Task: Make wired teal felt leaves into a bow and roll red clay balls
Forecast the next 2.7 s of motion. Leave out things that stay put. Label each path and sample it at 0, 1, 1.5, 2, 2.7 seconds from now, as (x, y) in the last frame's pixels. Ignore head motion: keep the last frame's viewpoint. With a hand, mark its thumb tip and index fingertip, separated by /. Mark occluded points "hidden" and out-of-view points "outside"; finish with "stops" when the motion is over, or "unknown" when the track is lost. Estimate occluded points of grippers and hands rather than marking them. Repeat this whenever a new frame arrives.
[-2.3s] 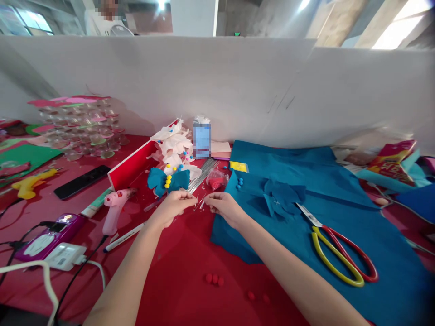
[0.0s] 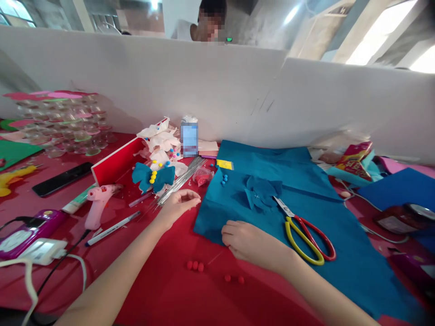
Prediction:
thin silver wire: (218, 255) (218, 217) stops
left hand: (202, 200)/(200, 199) (218, 210)/(217, 209) stops
right hand: (232, 244)/(226, 250) (224, 227)/(225, 229) (223, 227)/(224, 228) (219, 220)/(216, 224) (218, 220)/(215, 225)

